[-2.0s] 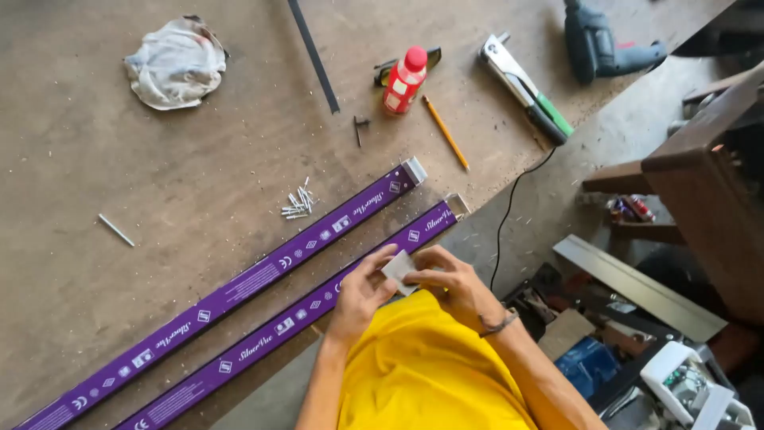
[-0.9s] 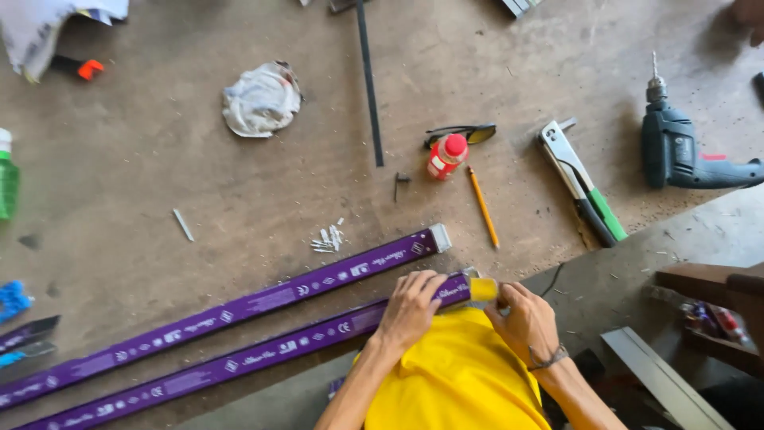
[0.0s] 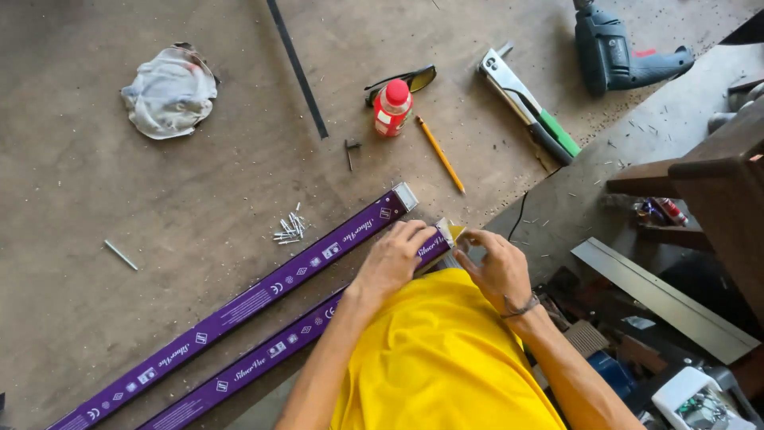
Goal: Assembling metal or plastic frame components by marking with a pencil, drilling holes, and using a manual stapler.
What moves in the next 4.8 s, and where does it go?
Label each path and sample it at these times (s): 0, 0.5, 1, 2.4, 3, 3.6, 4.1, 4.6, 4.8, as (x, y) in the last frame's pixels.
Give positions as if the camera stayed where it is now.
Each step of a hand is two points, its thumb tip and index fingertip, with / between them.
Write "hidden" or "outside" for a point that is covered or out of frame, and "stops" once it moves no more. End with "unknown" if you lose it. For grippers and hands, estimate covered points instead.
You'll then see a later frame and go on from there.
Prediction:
small aluminum angle bracket: (451, 232) (451, 231) (450, 238) (449, 240) (451, 239) (480, 212) (457, 233) stops
left hand: (415, 260)/(433, 233) (425, 262)/(445, 225) (423, 258)/(446, 232) (425, 263)/(444, 235) (429, 264)/(448, 227) (471, 257)/(444, 207) (442, 246)/(456, 205) (422, 250)/(451, 212) (424, 251)/(452, 214)
right hand: (454, 252)/(464, 237) (447, 246)/(450, 246) (453, 258)/(459, 247) (453, 250)/(454, 251) (455, 251)/(457, 253) (488, 224)/(487, 228) (472, 240)/(478, 247) (461, 237)/(469, 242) (462, 239)/(468, 245)

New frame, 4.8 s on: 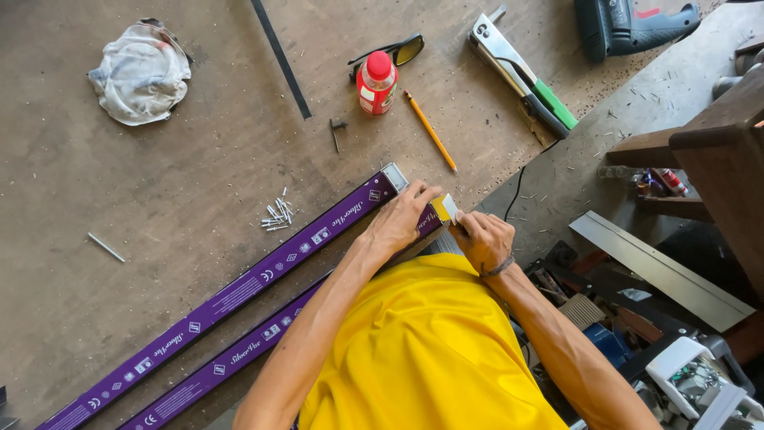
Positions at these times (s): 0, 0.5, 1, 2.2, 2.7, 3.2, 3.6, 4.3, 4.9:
orange pencil: (431, 131) (431, 131) (431, 131) (431, 131) (431, 131) (431, 131) (426, 120) (462, 242) (458, 250)
left hand: (413, 230)/(441, 191) (407, 222)/(442, 194) (410, 224)/(432, 206) stops
right hand: (451, 217)/(457, 223) (444, 223)/(449, 227) (444, 222)/(443, 224) (442, 226)/(438, 223) (476, 383)/(513, 390) outside/(400, 404) (436, 158)/(450, 156) (448, 227)/(445, 219) (446, 227)/(447, 232)

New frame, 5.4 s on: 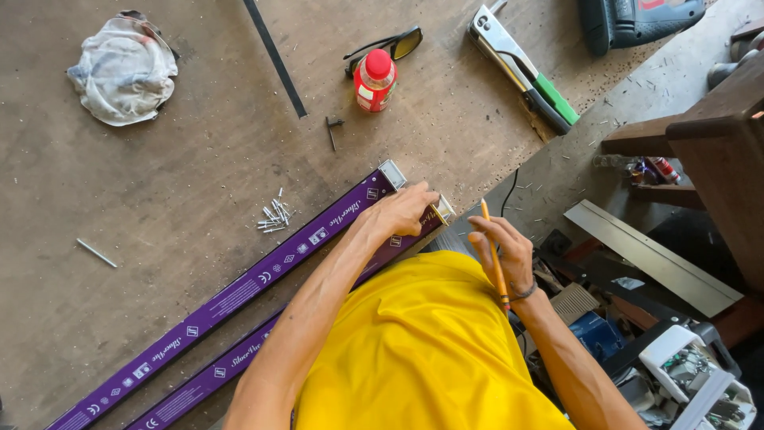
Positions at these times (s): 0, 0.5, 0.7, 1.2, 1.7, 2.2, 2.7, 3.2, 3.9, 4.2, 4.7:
orange pencil: (495, 257) (472, 235) (461, 232) (453, 230) (449, 226) (449, 224) (465, 238) (460, 239) (462, 238) (460, 225) (454, 224)
right hand: (473, 230)/(469, 223) (445, 234)/(439, 227) (441, 227)/(433, 217) (435, 226)/(426, 218) (435, 225)/(423, 219) (435, 223)/(424, 215) (445, 235)/(436, 228) (443, 236)/(432, 230) (443, 235)/(434, 227) (440, 224)/(433, 215) (434, 224)/(428, 217)

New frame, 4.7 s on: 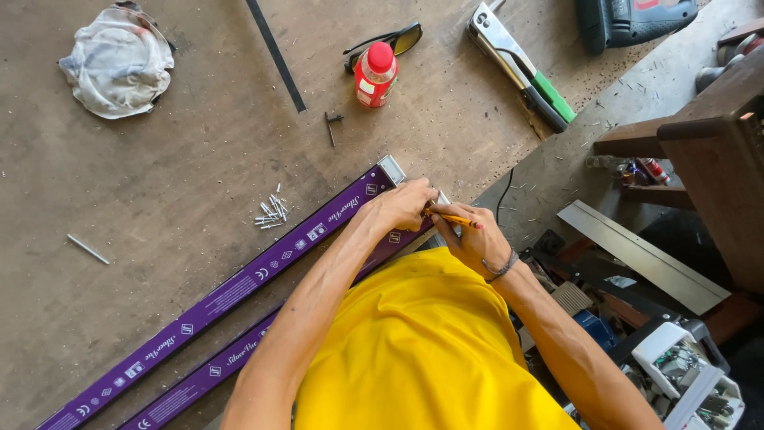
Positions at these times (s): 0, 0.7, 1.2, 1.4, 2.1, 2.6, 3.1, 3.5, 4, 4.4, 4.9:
small aluminum angle bracket: (438, 202) (438, 198) (410, 248) (414, 249) (400, 238) (414, 230) (428, 222) stops
long purple frame profile: (254, 339) (264, 332) (233, 324) stops
orange pencil: (455, 219) (432, 222) (450, 224) (435, 220) (445, 90) stops
blue-gray electric drill: (610, 20) (610, 20) (610, 20) (610, 20) (610, 20) (669, 6) (580, 231) (479, 262) (463, 261) (459, 261) (430, 263)
left hand: (411, 224)/(432, 208) (397, 252)/(397, 214) (385, 223)/(418, 206) (408, 235)/(420, 235) (396, 253)/(389, 250) (408, 246)/(404, 238) (437, 234)/(430, 232) (432, 234)/(430, 222) stops
right hand: (435, 218)/(429, 211) (435, 215)/(449, 221) (427, 237)/(442, 239) (427, 244)/(439, 235) (589, 56)/outside (622, 50)/outside (623, 273)/(597, 188) (546, 284)/(518, 218) (533, 286)/(504, 225) (528, 286)/(501, 228) (506, 279)/(473, 220)

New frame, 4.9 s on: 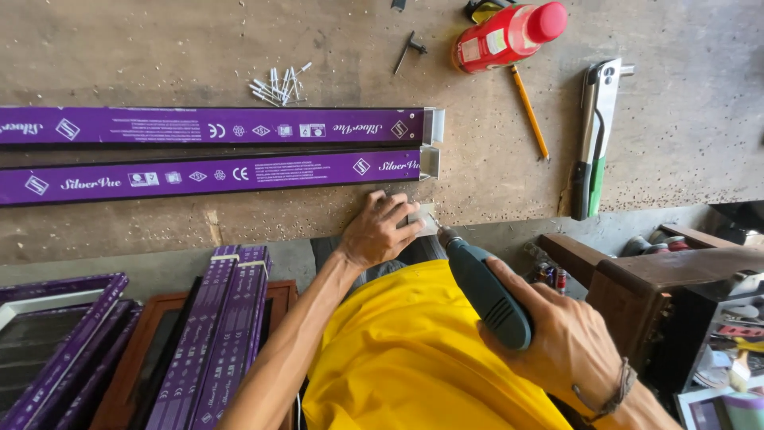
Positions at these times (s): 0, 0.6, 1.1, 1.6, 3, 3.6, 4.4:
blue-gray electric drill: (487, 291) (476, 276) (469, 276) (469, 277) (474, 283) (480, 285) (514, 299)
right hand: (483, 329)/(488, 254) (492, 310)/(477, 238) (483, 313)/(471, 237) (490, 321)/(465, 242) (495, 326)/(465, 249) (498, 322)/(464, 256) (534, 344)/(510, 264)

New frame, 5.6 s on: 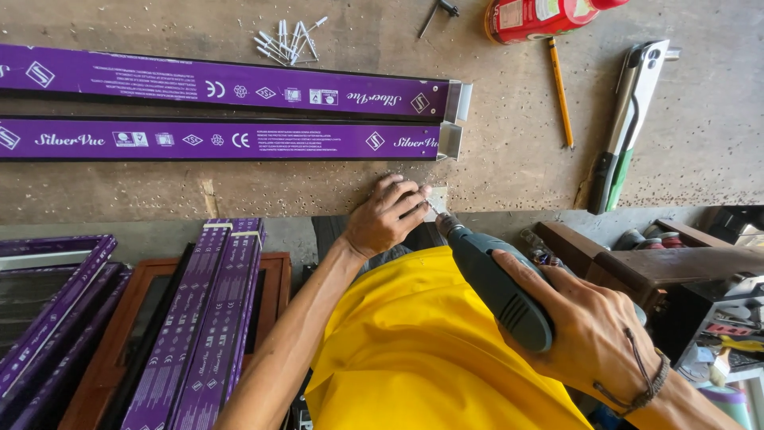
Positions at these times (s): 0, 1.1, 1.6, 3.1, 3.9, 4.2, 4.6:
blue-gray electric drill: (498, 285) (482, 281) (483, 275) (486, 261) (486, 285) (482, 280) (481, 280)
right hand: (509, 324)/(497, 249) (498, 320)/(475, 245) (497, 314)/(476, 235) (504, 299)/(482, 224) (487, 332)/(479, 247) (485, 325)/(479, 242) (482, 328)/(471, 240)

